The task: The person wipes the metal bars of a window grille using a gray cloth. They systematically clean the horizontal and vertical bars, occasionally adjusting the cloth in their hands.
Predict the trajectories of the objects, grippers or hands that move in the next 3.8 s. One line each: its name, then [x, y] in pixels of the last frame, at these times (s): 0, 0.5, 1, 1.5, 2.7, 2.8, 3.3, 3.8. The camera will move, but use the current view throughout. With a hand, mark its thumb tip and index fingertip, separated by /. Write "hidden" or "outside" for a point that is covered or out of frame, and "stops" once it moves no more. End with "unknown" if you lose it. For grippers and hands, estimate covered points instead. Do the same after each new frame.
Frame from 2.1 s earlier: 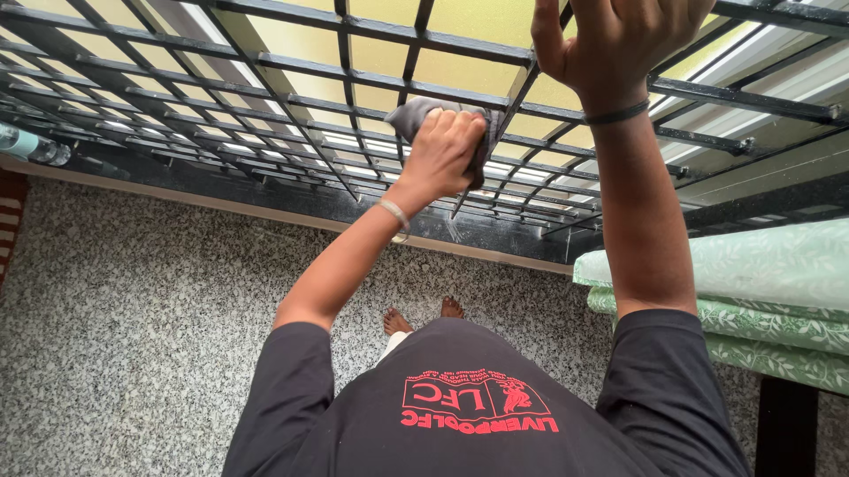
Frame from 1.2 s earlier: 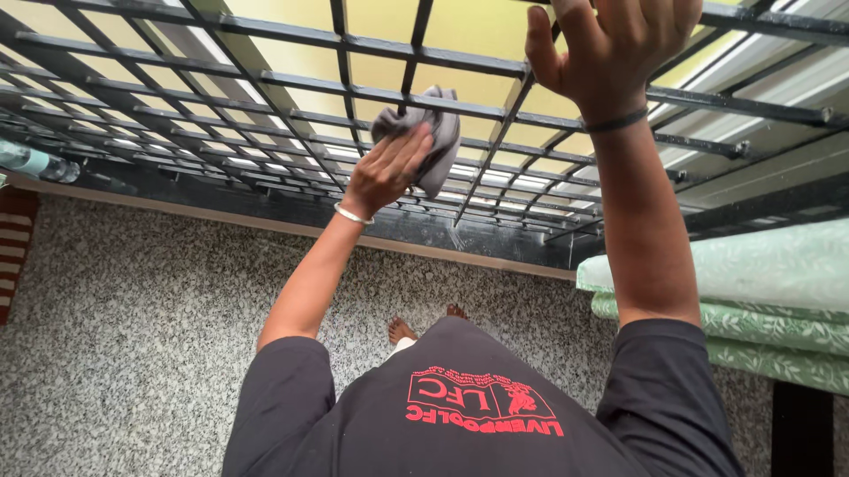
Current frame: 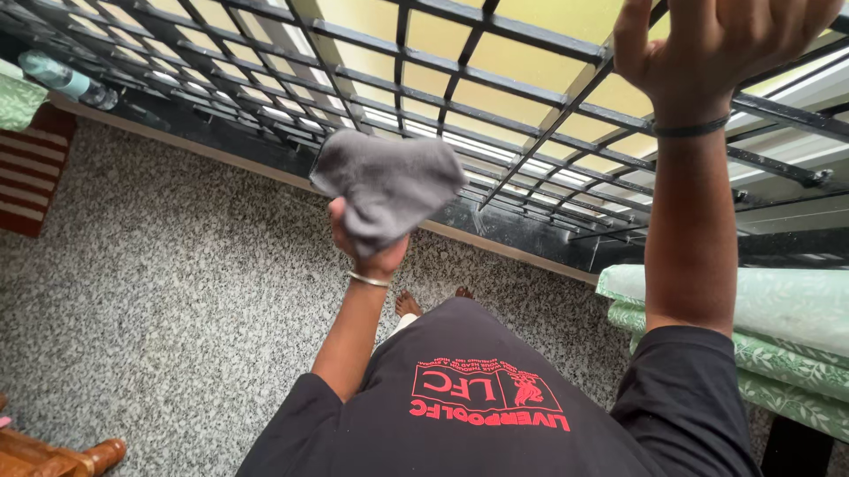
gray and red cleaning cloth: [387, 186] [433, 100] [422, 98] [333, 148] [381, 94] [404, 134] [377, 121] [405, 120]
left hand: [346, 197]/[374, 164] [443, 134]/[436, 85] [429, 115]/[436, 91] [337, 157]/[342, 150] [402, 122]/[388, 87] [395, 145]/[396, 126] [398, 138]/[370, 108] [428, 124]/[381, 86]
right hand: outside [651, 0]/outside [648, 18]/outside [665, 7]/outside outside outside outside [659, 1]/outside

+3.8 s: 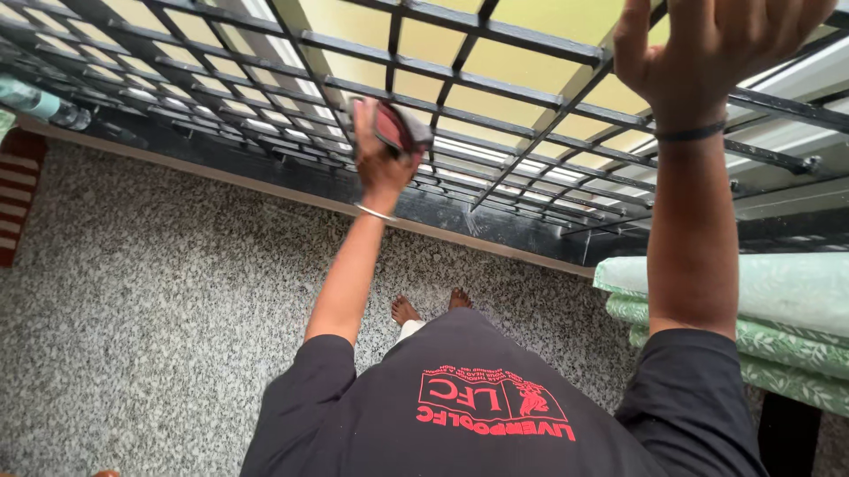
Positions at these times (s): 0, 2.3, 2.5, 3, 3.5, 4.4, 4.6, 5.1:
gray and red cleaning cloth: [394, 130] [405, 235] [393, 248] [466, 225] [455, 133] [423, 138] [363, 64] [349, 54]
left hand: [418, 132]/[368, 97] [391, 227]/[399, 194] [375, 256]/[385, 213] [447, 289]/[468, 232] [322, 93]/[318, 79] [336, 152]/[330, 125] [345, 152]/[339, 110] [314, 141]/[313, 144]
right hand: [645, 2]/outside [626, 35]/outside [516, 196]/[528, 179] [470, 234]/[468, 215] [455, 154]/[460, 123] [412, 136]/[433, 137] [349, 82]/[372, 69] [349, 73]/[342, 39]

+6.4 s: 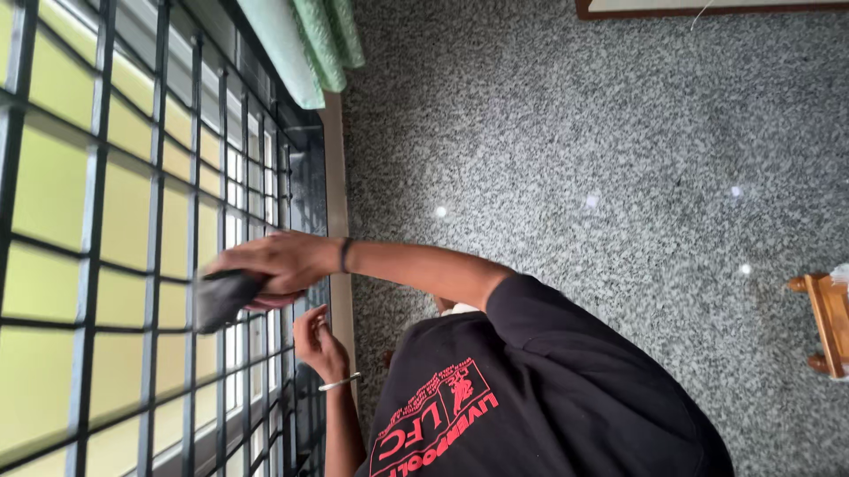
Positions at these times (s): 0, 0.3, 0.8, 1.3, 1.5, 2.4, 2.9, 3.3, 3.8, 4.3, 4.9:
gray and red cleaning cloth: [232, 294] [355, 214] [372, 215] [337, 231] [343, 237] [360, 229] [363, 231] [378, 243] [329, 254] [332, 252] [304, 213]
left hand: [318, 322]/[321, 309] [327, 258]/[333, 242] [359, 221]/[360, 226] [343, 248]/[338, 247] [348, 249]/[344, 252] [371, 245]/[360, 225] [367, 244]/[345, 227] [363, 266]/[355, 266] [318, 241]/[316, 247] [316, 258]/[313, 251] [328, 239]/[316, 218]
right hand: [247, 290]/[206, 276] [363, 172]/[335, 197] [370, 197]/[363, 191] [351, 236]/[340, 218] [351, 242]/[341, 226] [353, 231]/[349, 211] [364, 228]/[351, 217] [363, 215]/[353, 210] [342, 265]/[311, 225] [344, 213]/[334, 198] [331, 235]/[311, 214]

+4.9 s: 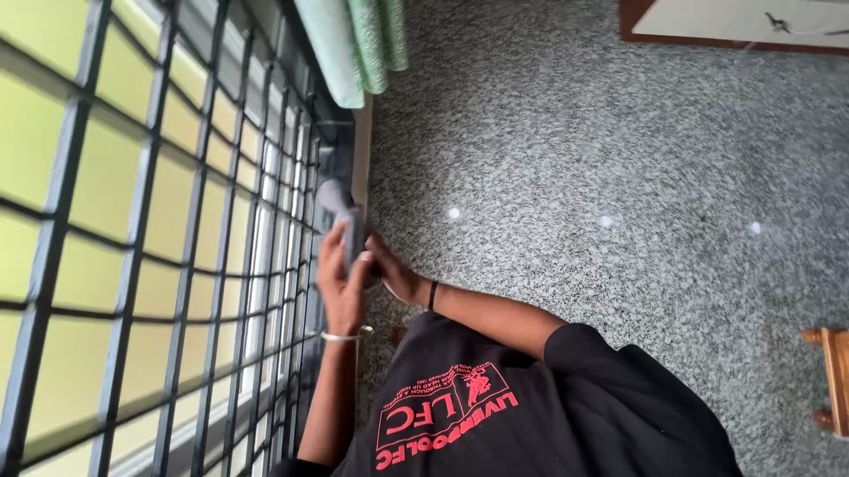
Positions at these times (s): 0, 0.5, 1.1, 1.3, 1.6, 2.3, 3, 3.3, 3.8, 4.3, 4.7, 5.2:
gray and red cleaning cloth: [346, 225] [285, 228] [176, 201] [177, 258] [173, 260] [117, 282] [212, 256] [203, 246] [240, 259] [251, 210] [252, 355] [260, 247]
left hand: [367, 255]/[357, 232] [330, 316]/[301, 292] [55, 428]/outside [47, 422]/[0, 475] [42, 424]/outside [48, 426]/outside [58, 419]/outside [50, 419]/outside [52, 416]/outside [55, 415]/outside [55, 420]/outside [60, 409]/outside
right hand: [369, 251]/[351, 225] [321, 205]/[291, 209] [188, 260]/[187, 213] [193, 298]/[161, 264] [186, 306]/[154, 278] [110, 317]/[82, 313] [197, 283]/[188, 273] [214, 270]/[195, 262] [255, 287]/[224, 273] [254, 235]/[246, 222] [264, 359]/[233, 357] [285, 246]/[243, 243]

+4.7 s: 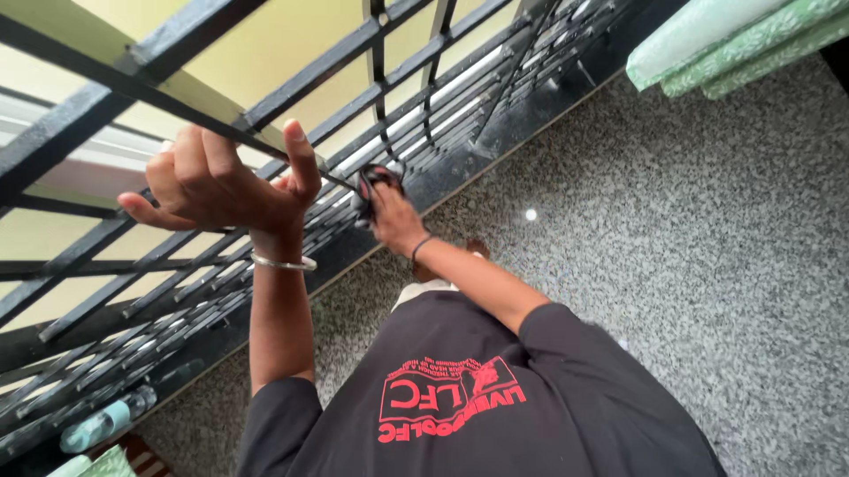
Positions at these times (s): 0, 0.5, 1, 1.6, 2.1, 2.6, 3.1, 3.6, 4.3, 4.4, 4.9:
gray and red cleaning cloth: [378, 191] [468, 118] [456, 187] [568, 275] [630, 293] [674, 290] [662, 285] [673, 288] [681, 280] [671, 281] [657, 335]
left hand: [290, 126]/[215, 119] [297, 119]/[222, 113] [441, 193]/[418, 184] [564, 281]/[582, 252] [631, 277]/[632, 264] [604, 219]/[617, 203] [615, 208]/[622, 201] [602, 246]/[616, 233] [674, 286]/[659, 294] [670, 281]/[656, 286] [646, 305]/[632, 279]
right hand: [381, 202]/[367, 178] [482, 137]/[465, 102] [472, 193]/[455, 148] [558, 281]/[571, 263] [654, 295]/[646, 296] [758, 328]/[740, 312] [761, 333]/[752, 331] [724, 352]/[735, 344] [662, 309]/[701, 300] [672, 310]/[707, 300] [692, 319]/[716, 306]

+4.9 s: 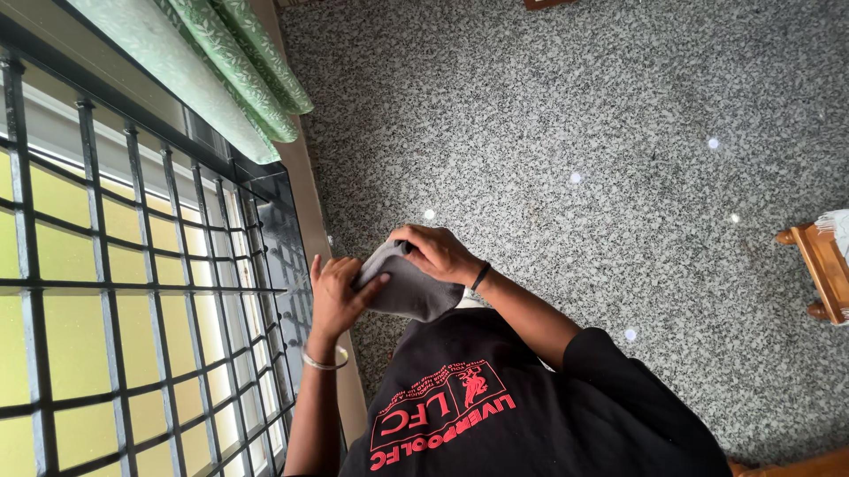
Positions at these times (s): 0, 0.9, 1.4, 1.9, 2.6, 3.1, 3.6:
gray and red cleaning cloth: [409, 284] [375, 231] [405, 191] [376, 213] [394, 202] [358, 225] [354, 230]
left hand: [385, 279]/[357, 284] [343, 236]/[376, 217] [384, 241]/[416, 190] [313, 222]/[354, 169] [282, 258]/[307, 228] [268, 284]/[287, 258] [266, 287]/[285, 264]
right hand: [400, 254]/[391, 237] [381, 235]/[381, 197] [461, 180]/[413, 166] [431, 182]/[374, 181] [448, 169]/[381, 169] [412, 189]/[339, 192] [387, 204]/[343, 210]

